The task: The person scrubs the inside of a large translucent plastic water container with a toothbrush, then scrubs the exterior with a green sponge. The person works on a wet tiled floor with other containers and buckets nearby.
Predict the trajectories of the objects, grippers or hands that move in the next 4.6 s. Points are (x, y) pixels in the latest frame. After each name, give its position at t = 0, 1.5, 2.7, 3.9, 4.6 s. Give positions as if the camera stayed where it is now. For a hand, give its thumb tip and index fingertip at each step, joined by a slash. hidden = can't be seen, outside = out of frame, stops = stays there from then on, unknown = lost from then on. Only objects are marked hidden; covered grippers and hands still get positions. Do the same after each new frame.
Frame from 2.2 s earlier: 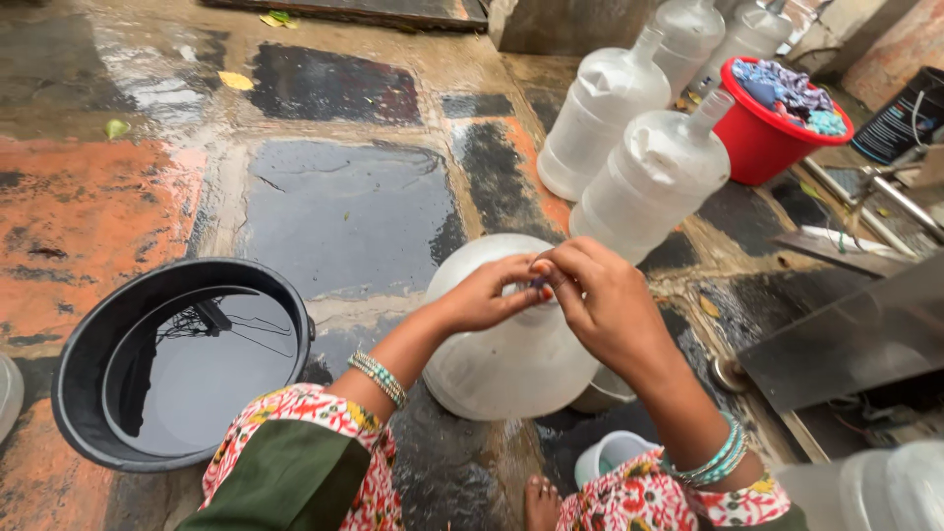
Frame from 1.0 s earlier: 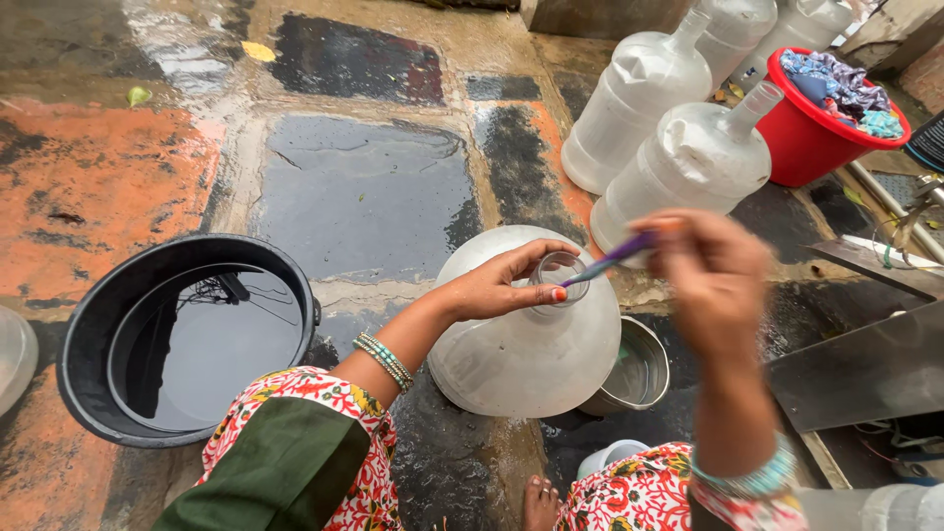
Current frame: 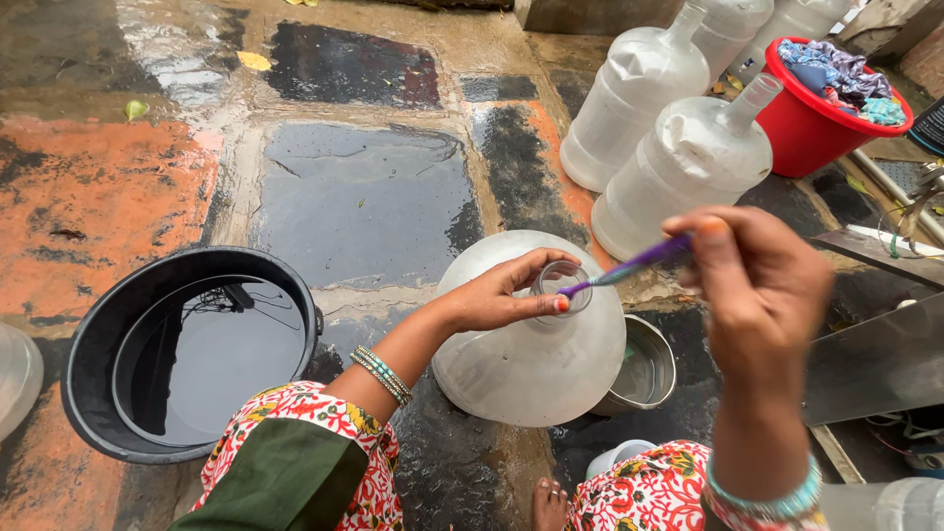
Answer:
large translucent plastic water container: (528, 329) (512, 344) (516, 337) stops
purple and teal toothbrush: (628, 267) (550, 294) (657, 274) (555, 290) (570, 296)
left hand: (561, 307)/(576, 265) (552, 355)/(569, 293) (585, 335)/(585, 287) stops
right hand: (688, 218)/(663, 223) (564, 254)/(556, 263) (728, 217)/(705, 237) (576, 237)/(562, 253) (619, 251)/(596, 264)

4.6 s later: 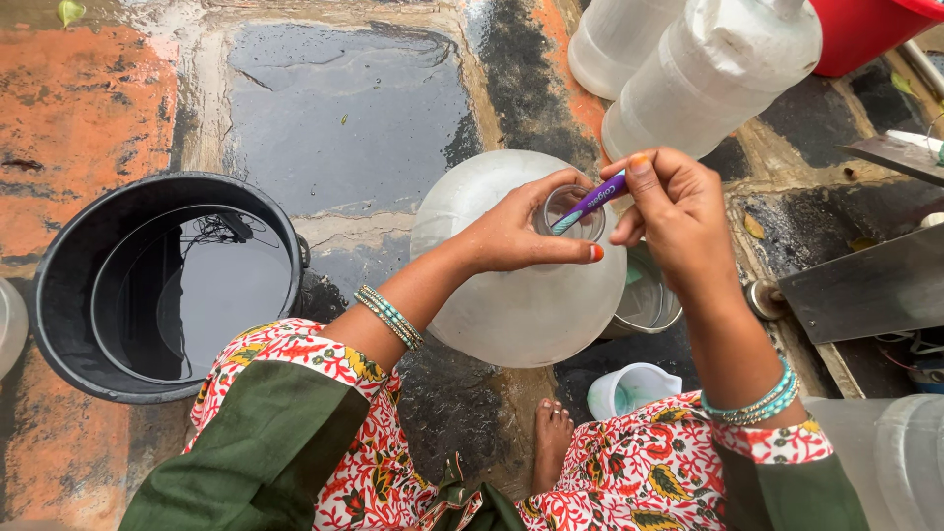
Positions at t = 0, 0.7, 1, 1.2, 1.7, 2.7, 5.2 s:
large translucent plastic water container: (519, 260) (519, 259) (518, 251) (521, 246) (512, 245) (523, 235) hidden
purple and teal toothbrush: (578, 212) (572, 219) (577, 200) (585, 187) (596, 153) (594, 136) hidden
left hand: (593, 258)/(596, 203) (599, 261)/(581, 186) (600, 252)/(571, 174) (603, 222)/(580, 144) (605, 179)/(617, 154) (608, 155)/(620, 128) unknown
right hand: (636, 158)/(609, 175) (589, 153)/(584, 180) (595, 142)/(587, 173) (608, 137)/(601, 164) (554, 296)/(550, 270) outside outside

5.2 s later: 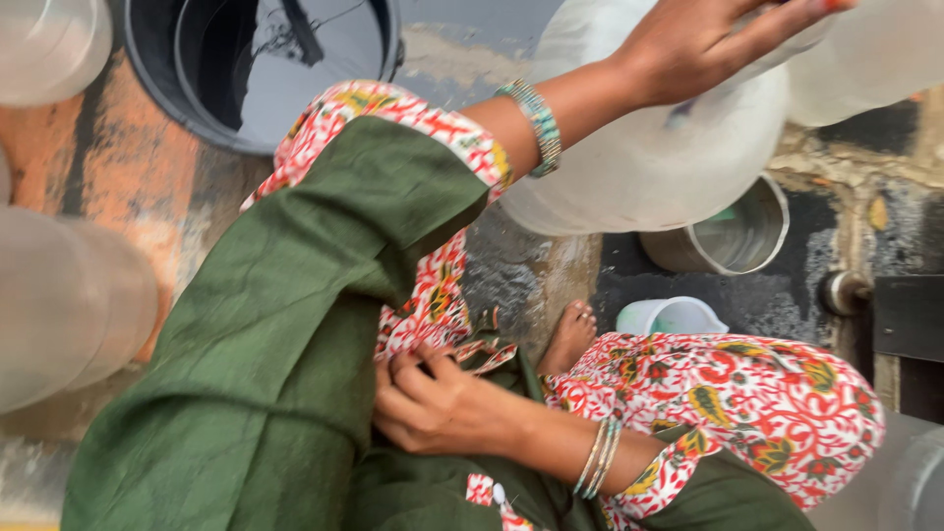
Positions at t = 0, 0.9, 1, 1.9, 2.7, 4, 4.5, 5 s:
large translucent plastic water container: hidden (647, 125) (645, 128) (651, 134) (643, 137) (646, 143) (653, 140) (655, 146)
purple and teal toothbrush: hidden (742, 57) (733, 78) (817, 86) (714, 99) (714, 105) (748, 98) (765, 114)
right hand: (394, 413)/(387, 384) (801, 0)/outside (807, 19)/outside outside (797, 32)/(784, 42) (819, 17)/(782, 43) (895, 17)/(875, 28) outside/(901, 54)

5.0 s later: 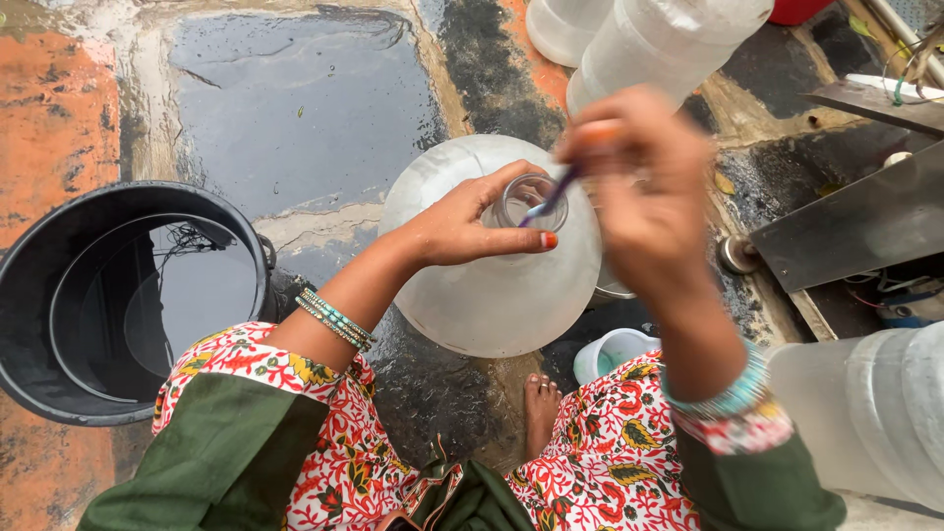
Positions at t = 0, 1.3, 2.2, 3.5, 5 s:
large translucent plastic water container: (491, 248) (490, 256) (489, 239) (478, 206) (483, 218)
purple and teal toothbrush: (555, 193) hidden (885, 97) (631, 248) (631, 248)
green sponge: hidden hidden (623, 242) (603, 245) (654, 224)
left hand: (546, 246)/(550, 193) (539, 270)/(552, 213) (525, 229)/(531, 180) (526, 204)/(526, 143) (545, 152)/(547, 119)
right hand: (597, 130)/(583, 155) (533, 181)/(536, 193) outside (596, 218)/(585, 224) (685, 182)/(682, 187)

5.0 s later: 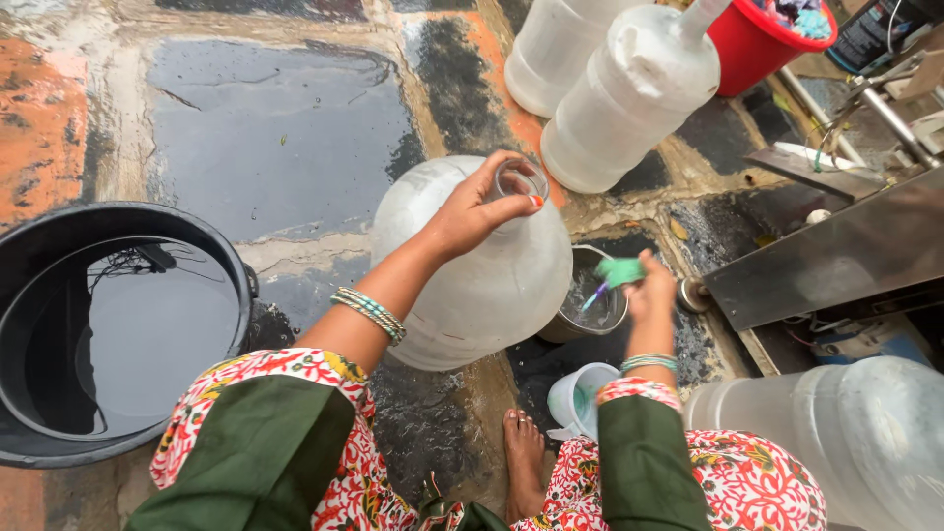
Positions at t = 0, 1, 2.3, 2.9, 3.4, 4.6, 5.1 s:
large translucent plastic water container: (470, 261) (473, 263) (472, 261) (448, 256) (433, 258) (408, 232) (404, 237)
green sponge: (619, 271) (609, 272) (557, 266) (498, 240) (462, 248) (480, 200) (379, 234)
left hand: (532, 204)/(532, 174) (523, 207)/(524, 176) (523, 205)/(511, 151) (480, 172)/(475, 146) (443, 164)/(436, 148) (365, 107)/(351, 104) (375, 117)/(360, 109)
right hand: (645, 234)/(642, 238) (634, 220)/(614, 223) (591, 249)/(549, 233) (508, 255)/(509, 228) (484, 272)/(471, 248) (481, 197)/(487, 168) (367, 283)/(352, 221)

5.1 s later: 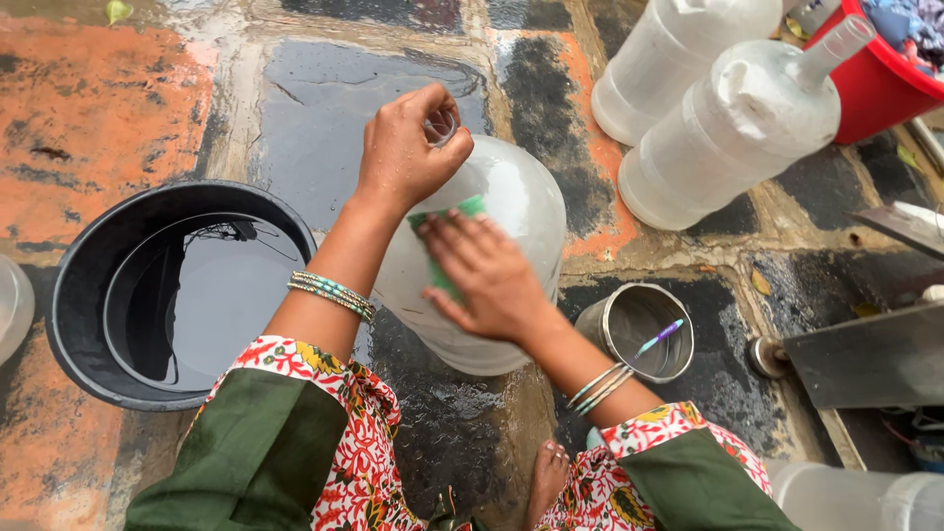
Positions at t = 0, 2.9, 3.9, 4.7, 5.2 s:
large translucent plastic water container: (470, 251) (444, 258) (454, 258) stops
green sponge: (445, 243) (564, 347) (534, 259) (556, 351) (505, 249)
left hand: (462, 130)/(448, 120) (394, 104)/(377, 104) (383, 107)/(365, 105) (372, 116)/(354, 114) (372, 122)/(356, 124)
right hand: (428, 291)/(423, 229) (573, 316)/(542, 306) (530, 277)/(544, 251) (582, 337)/(565, 324) (508, 268)/(510, 220)

